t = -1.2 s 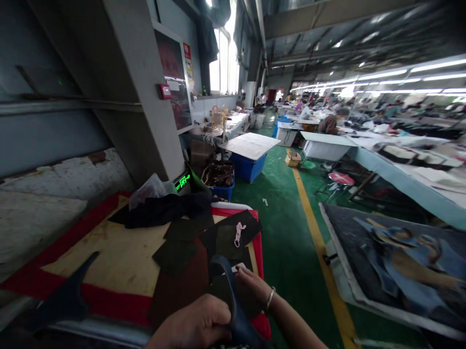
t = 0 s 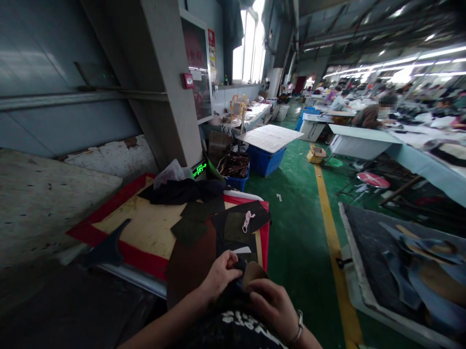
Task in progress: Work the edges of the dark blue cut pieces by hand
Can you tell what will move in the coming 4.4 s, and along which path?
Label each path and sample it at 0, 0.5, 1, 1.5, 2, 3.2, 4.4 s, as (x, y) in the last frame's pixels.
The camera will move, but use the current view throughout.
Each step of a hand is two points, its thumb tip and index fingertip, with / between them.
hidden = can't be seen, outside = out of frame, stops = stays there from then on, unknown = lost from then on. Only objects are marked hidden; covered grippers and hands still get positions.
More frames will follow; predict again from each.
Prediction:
dark blue leather cut piece: (246, 276) (243, 282) (239, 280) (236, 272) (236, 273) (245, 283) (249, 283)
left hand: (243, 274)/(238, 263) (243, 280)/(243, 267) (238, 274)/(240, 263) (234, 273)/(240, 257) (238, 274)/(238, 270) (245, 278)/(238, 287) (245, 250)/(248, 255)
right hand: (254, 293)/(249, 288) (252, 279)/(250, 286) (245, 277)/(245, 283) (239, 272)/(243, 256) (241, 272)/(249, 249) (249, 283)/(251, 297) unknown

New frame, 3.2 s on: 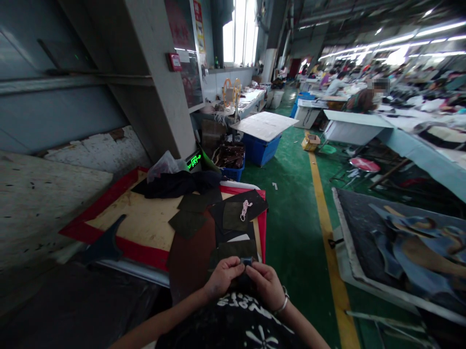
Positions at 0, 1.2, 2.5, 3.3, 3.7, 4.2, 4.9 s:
dark blue leather cut piece: (245, 269) (249, 269) (239, 259) (234, 254) (238, 257) (246, 271) (253, 275)
left hand: (245, 265)/(239, 273) (245, 238)/(248, 243) (236, 247)/(238, 256) (232, 248)/(234, 252) (238, 256)/(240, 259) (247, 263)/(244, 269) (253, 270)/(247, 278)

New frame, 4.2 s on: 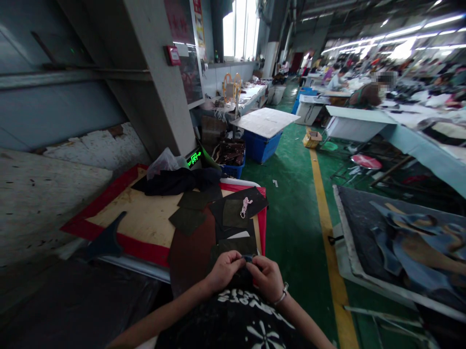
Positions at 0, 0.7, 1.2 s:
dark blue leather cut piece: (245, 268) (253, 272) (259, 276)
left hand: (247, 260)/(244, 266) (252, 266)/(247, 275) (259, 275)/(257, 277)
right hand: (248, 263)/(253, 274) (253, 273)/(249, 285) (260, 275)/(257, 285)

